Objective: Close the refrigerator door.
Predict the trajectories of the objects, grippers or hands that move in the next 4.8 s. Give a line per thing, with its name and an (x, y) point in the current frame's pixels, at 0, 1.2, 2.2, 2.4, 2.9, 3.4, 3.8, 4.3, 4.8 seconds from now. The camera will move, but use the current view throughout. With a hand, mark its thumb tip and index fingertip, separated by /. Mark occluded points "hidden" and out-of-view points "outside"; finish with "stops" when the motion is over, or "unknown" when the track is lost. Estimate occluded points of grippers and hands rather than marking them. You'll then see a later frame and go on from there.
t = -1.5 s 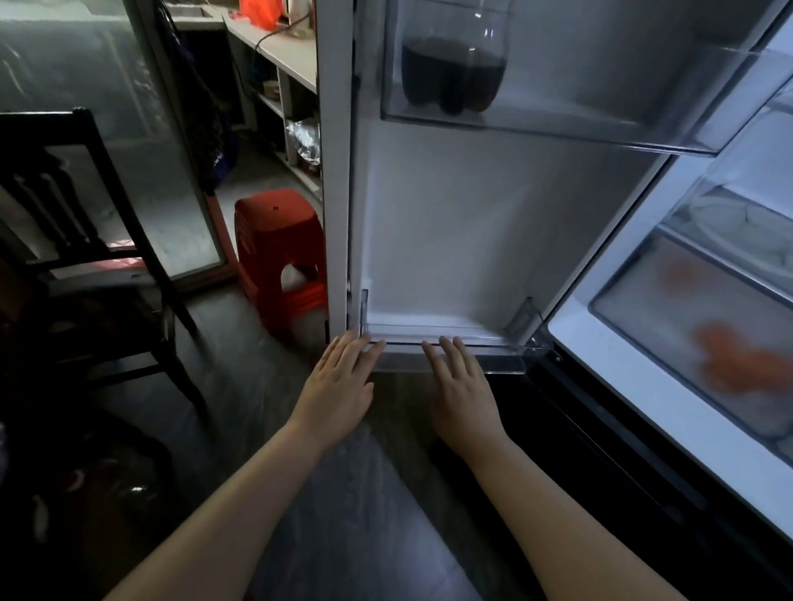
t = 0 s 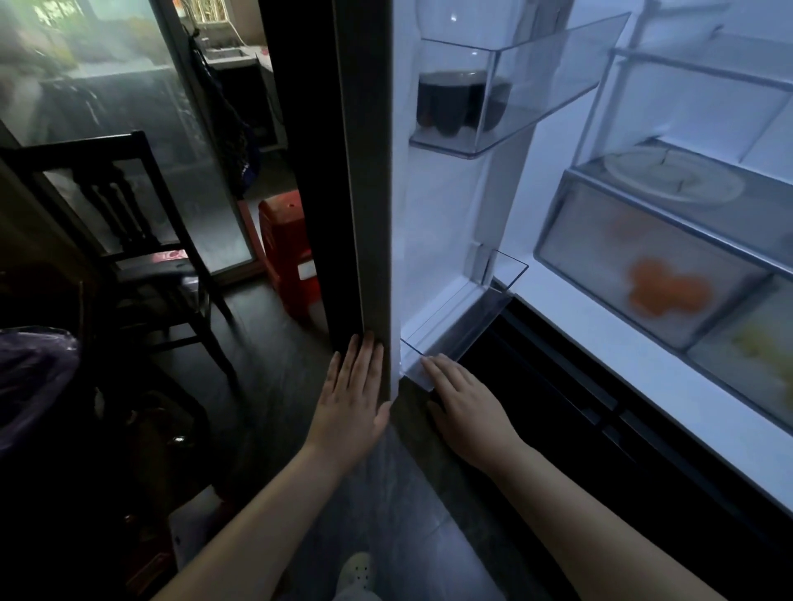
black refrigerator door: (403, 180) (616, 157) (623, 130) (632, 115) (650, 99) (654, 112) (684, 315) stops
left hand: (386, 408)/(373, 343) (542, 419)/(574, 355) (592, 342)/(626, 302) (596, 325)/(634, 285) (635, 291)/(687, 262) (630, 303)/(679, 269) (722, 398)/(762, 355) outside outside
right hand: (427, 411)/(429, 363) (579, 418)/(606, 360) (597, 369)/(633, 335) (618, 360)/(649, 324) (697, 331)/(713, 300) (680, 334)/(703, 304) (761, 449)/outside outside outside

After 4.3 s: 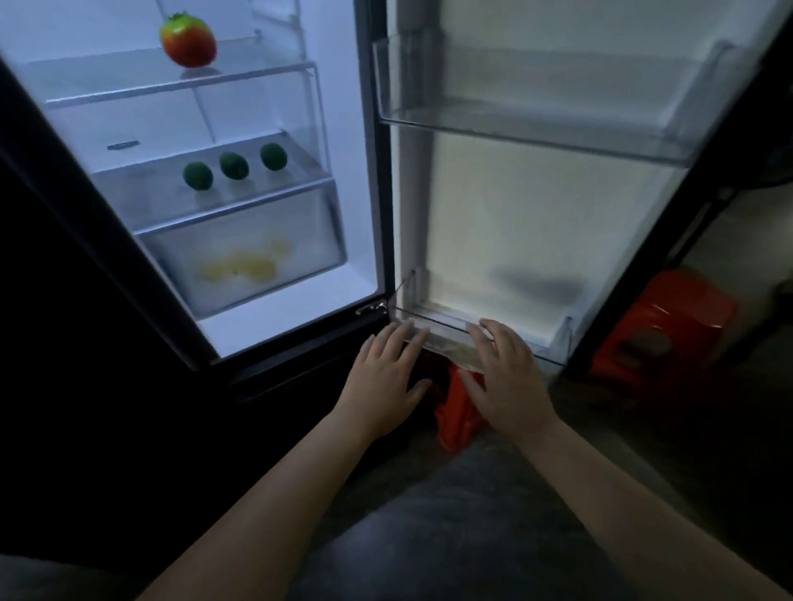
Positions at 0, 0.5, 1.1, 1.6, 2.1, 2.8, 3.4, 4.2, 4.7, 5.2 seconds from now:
black refrigerator door: (539, 186) (477, 189) (456, 196) (463, 196) (449, 196) (333, 198) (305, 175) (323, 125) (330, 139) (310, 118)
left hand: (429, 378)/(424, 323) (530, 400)/(534, 346) (492, 422)/(509, 366) (508, 453)/(505, 388) (502, 442)/(510, 381) (438, 470)/(439, 418) (304, 450)/(272, 397) (199, 379)/(171, 327) (172, 341)/(146, 284) (184, 332)/(145, 281)
right hand: (461, 369)/(473, 328) (546, 407)/(554, 357) (530, 440)/(529, 384) (551, 436)/(566, 385) (534, 439)/(548, 387) (467, 451)/(467, 386) (335, 436)/(310, 381) (252, 348)/(228, 294) (234, 336)/(207, 272) (231, 324)/(202, 260)

